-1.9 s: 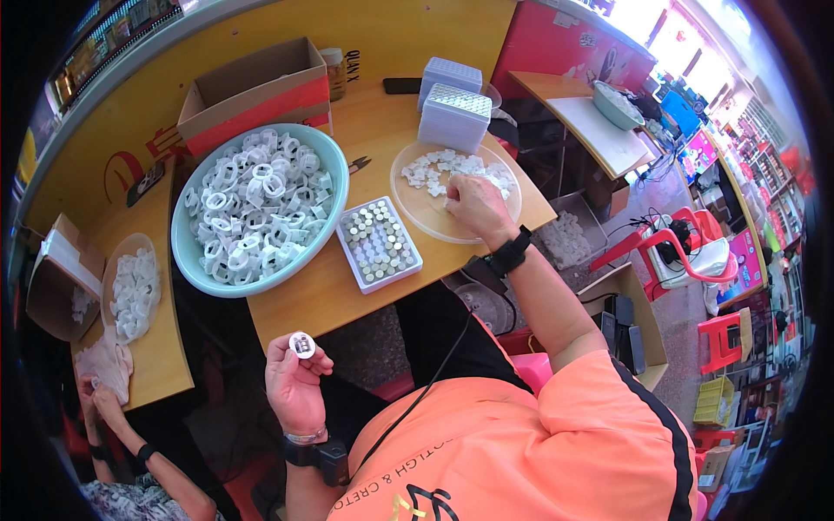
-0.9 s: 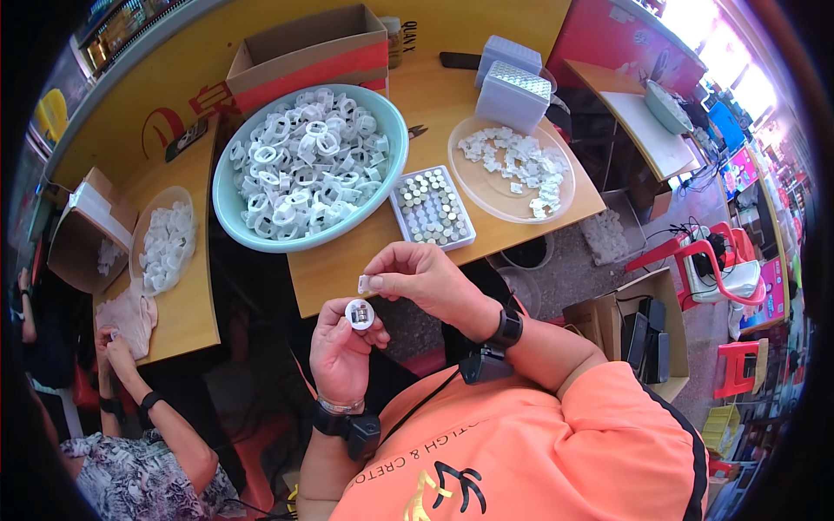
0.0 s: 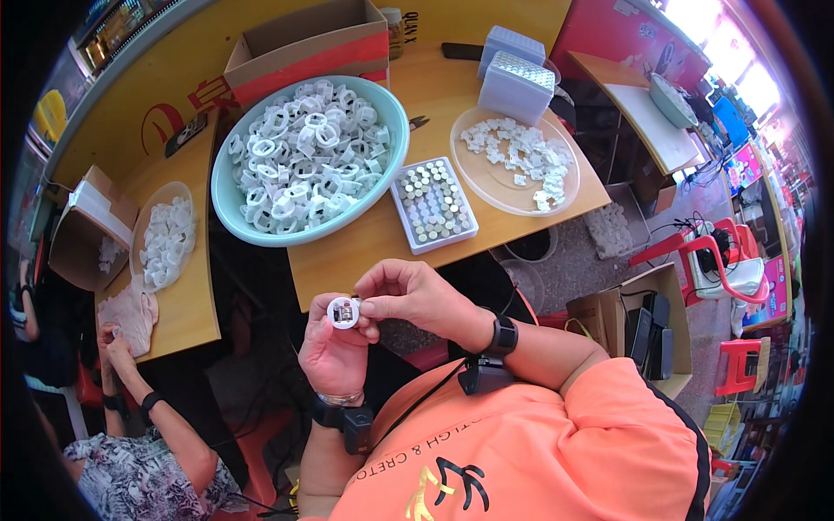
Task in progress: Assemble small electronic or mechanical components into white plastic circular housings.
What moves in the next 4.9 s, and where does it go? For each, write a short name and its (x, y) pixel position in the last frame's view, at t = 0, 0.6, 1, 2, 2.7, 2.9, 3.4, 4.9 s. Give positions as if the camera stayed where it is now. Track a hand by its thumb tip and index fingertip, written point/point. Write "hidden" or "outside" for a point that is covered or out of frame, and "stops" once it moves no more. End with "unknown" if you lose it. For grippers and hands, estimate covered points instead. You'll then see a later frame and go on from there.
white round plastic housing: (343, 313) (347, 309) (358, 306) (359, 306) (364, 300) (363, 302) (362, 305) (368, 311)
left hand: (320, 316)/(338, 297) (325, 314)/(343, 295) (338, 307)/(355, 296) (343, 307)/(357, 293) (354, 306)/(362, 284) (362, 308)/(364, 280) (363, 310)/(359, 279) (366, 322)/(364, 285)
right hand: (364, 299)/(360, 292) (373, 285)/(365, 275) (373, 296)/(369, 291) (374, 300)/(371, 294) (372, 299)/(377, 285) (373, 300)/(377, 289) (374, 300)/(374, 293) (379, 310)/(385, 305)

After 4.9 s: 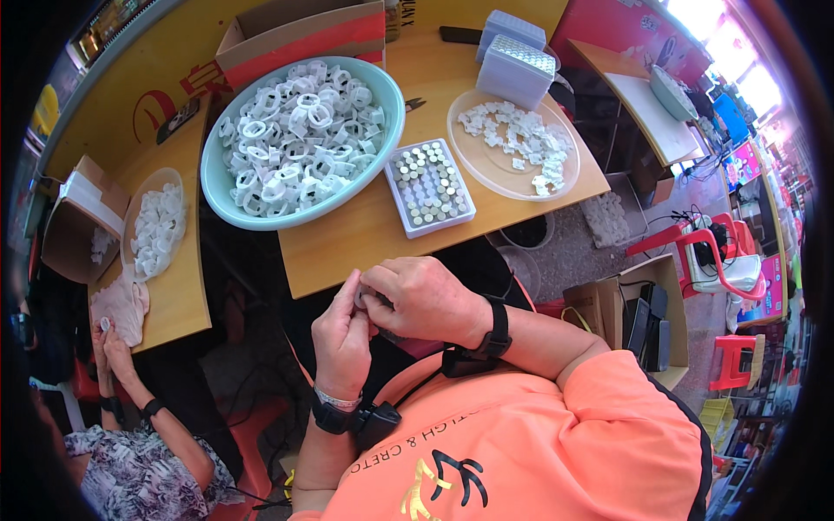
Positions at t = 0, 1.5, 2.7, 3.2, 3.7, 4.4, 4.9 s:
left hand: (359, 309)/(358, 270) (366, 305)/(374, 274) (344, 293)/(341, 261) (339, 292)/(340, 261) (334, 292)/(341, 266) (308, 295)/(324, 275) (301, 291)/(319, 281)
right hand: (372, 297)/(379, 291) (369, 291)/(373, 285) (326, 121)/(326, 111) (345, 127)/(347, 126) (354, 129)/(360, 130) (335, 286)/(345, 277) (424, 170)/(422, 168)

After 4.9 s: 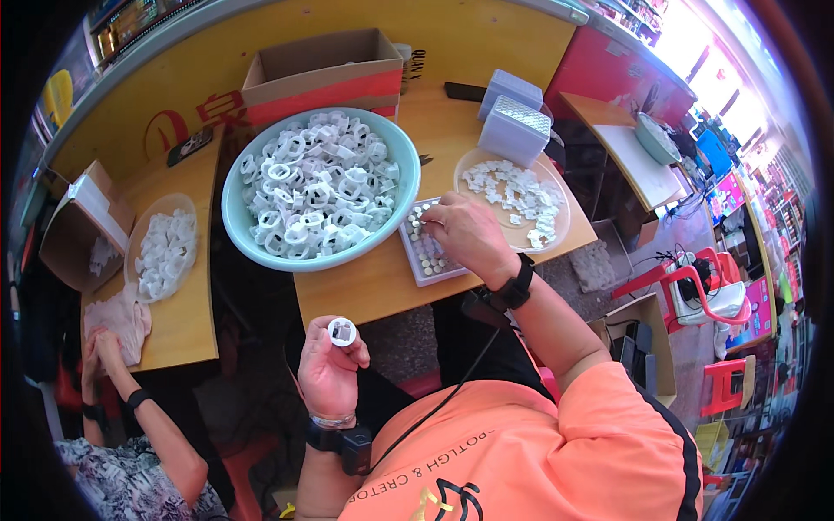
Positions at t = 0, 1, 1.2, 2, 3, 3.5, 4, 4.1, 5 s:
white round plastic housing: (341, 332) (346, 330) (353, 332) (368, 335) (332, 330) (332, 330) (332, 330) (335, 330) (352, 331)
silver button battery: hidden (388, 294) (362, 325) (370, 335) hidden hidden hidden hidden hidden
silver button battery: hidden hidden hidden hidden hidden hidden (448, 235) (417, 267) (354, 333)
left hand: (318, 329)/(335, 320) (326, 334)/(338, 318) (333, 334)/(346, 320) (355, 333)/(365, 325) (310, 330)/(328, 319) (310, 330)/(327, 319) (310, 331)/(327, 318) (314, 331)/(330, 317) (335, 331)/(346, 319)
right hand: (432, 223)/(430, 221) (400, 292)/(403, 285) (373, 324)/(378, 317) (382, 332)/(386, 327) (463, 241)/(461, 239) (463, 240)/(463, 237) (452, 239)/(453, 235) (422, 271)/(424, 263) (368, 333)/(370, 331)

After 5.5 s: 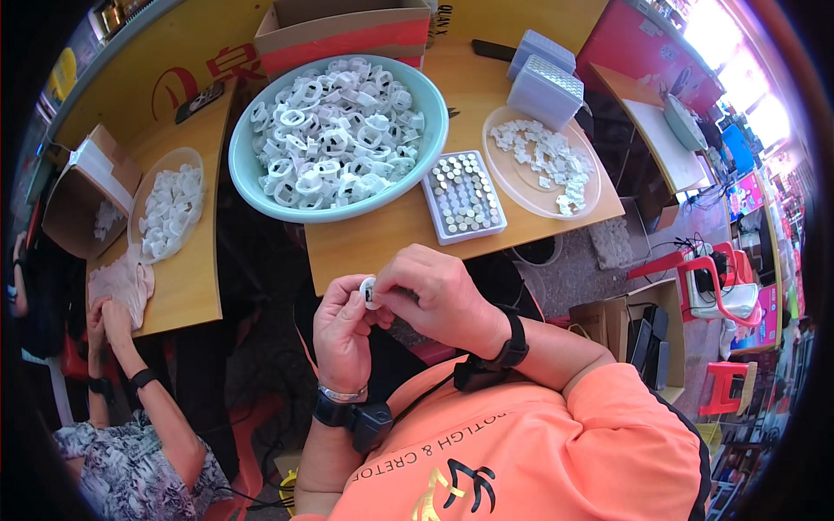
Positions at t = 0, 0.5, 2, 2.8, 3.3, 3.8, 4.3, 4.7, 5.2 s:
white round plastic housing: (370, 292) (375, 288) (383, 295) (386, 298) (362, 291) (353, 289) (349, 288) (350, 289) (370, 291)
left hand: (354, 289)/(368, 278) (358, 288)/(373, 273) (368, 297)/(381, 280) (373, 298)/(382, 286) (341, 289)/(357, 278) (330, 286)/(346, 277) (325, 285)/(342, 277) (327, 286)/(344, 276) (345, 286)/(365, 278)
right hand: (384, 295)/(384, 290) (384, 283)/(386, 269) (391, 290)/(394, 284) (389, 292)/(396, 288) (395, 282)/(391, 271) (530, 159)/(530, 153) (522, 160)/(521, 153) (536, 159)/(536, 154) (413, 265)/(408, 255)

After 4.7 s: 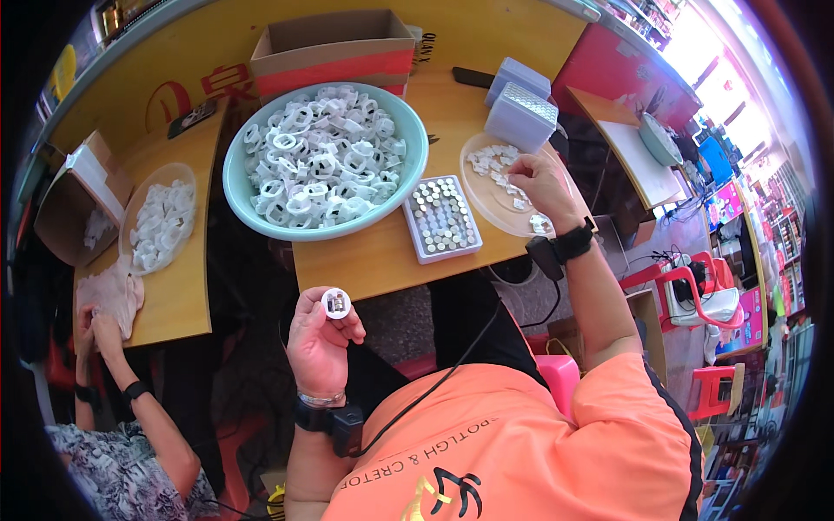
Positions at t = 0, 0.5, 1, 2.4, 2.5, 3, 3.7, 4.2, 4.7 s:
white round plastic housing: (336, 303) (355, 305) (357, 309) (361, 302) (363, 301) (366, 305) (370, 304) (354, 310) (354, 313)
small white plastic cover: hidden (386, 287) (361, 312) (364, 305) (366, 303) hidden hidden hidden hidden
left hand: (315, 301)/(330, 291) (332, 301)/(350, 293) (335, 303)/(353, 295) (364, 309)/(364, 282) (366, 310)/(364, 281) (366, 319)/(358, 279) (367, 322)/(362, 283) (352, 305)/(360, 295) (343, 313)/(353, 296)
right hand: (510, 182)/(510, 177) (395, 281)/(390, 272) (368, 302)/(364, 294) (369, 298)/(372, 288) (369, 295)/(372, 287) (374, 303)/(375, 293) (376, 303)/(378, 294) (371, 310)/(362, 300) (364, 316)/(360, 304)

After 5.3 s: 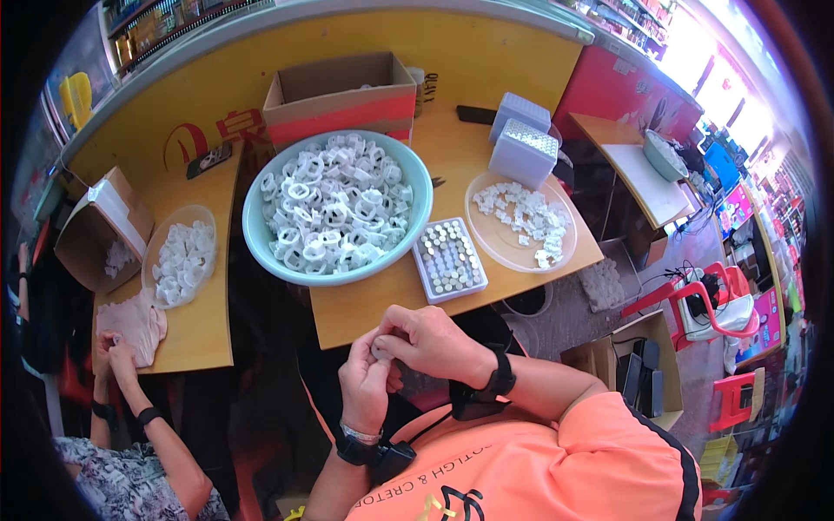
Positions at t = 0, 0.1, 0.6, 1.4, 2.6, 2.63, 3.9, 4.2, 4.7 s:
white round plastic housing: hidden hidden hidden (378, 213) (353, 338) (353, 338) (352, 337) (354, 337) (365, 341)
left hand: (383, 353)/(382, 327) (385, 355)/(376, 321) (374, 350)/(362, 315) (352, 345)/(351, 315) (333, 338)/(348, 325) (333, 338)/(348, 325) (334, 340)/(346, 328) (337, 340)/(347, 328) (347, 342)/(356, 328)
right hand: (382, 339)/(388, 331) (386, 319)/(392, 314) (376, 88)/(375, 87) (383, 211)/(377, 206) (366, 326)/(362, 328) (366, 326)/(362, 328) (439, 271)/(444, 269) (444, 264)/(446, 262) (379, 343)/(381, 337)

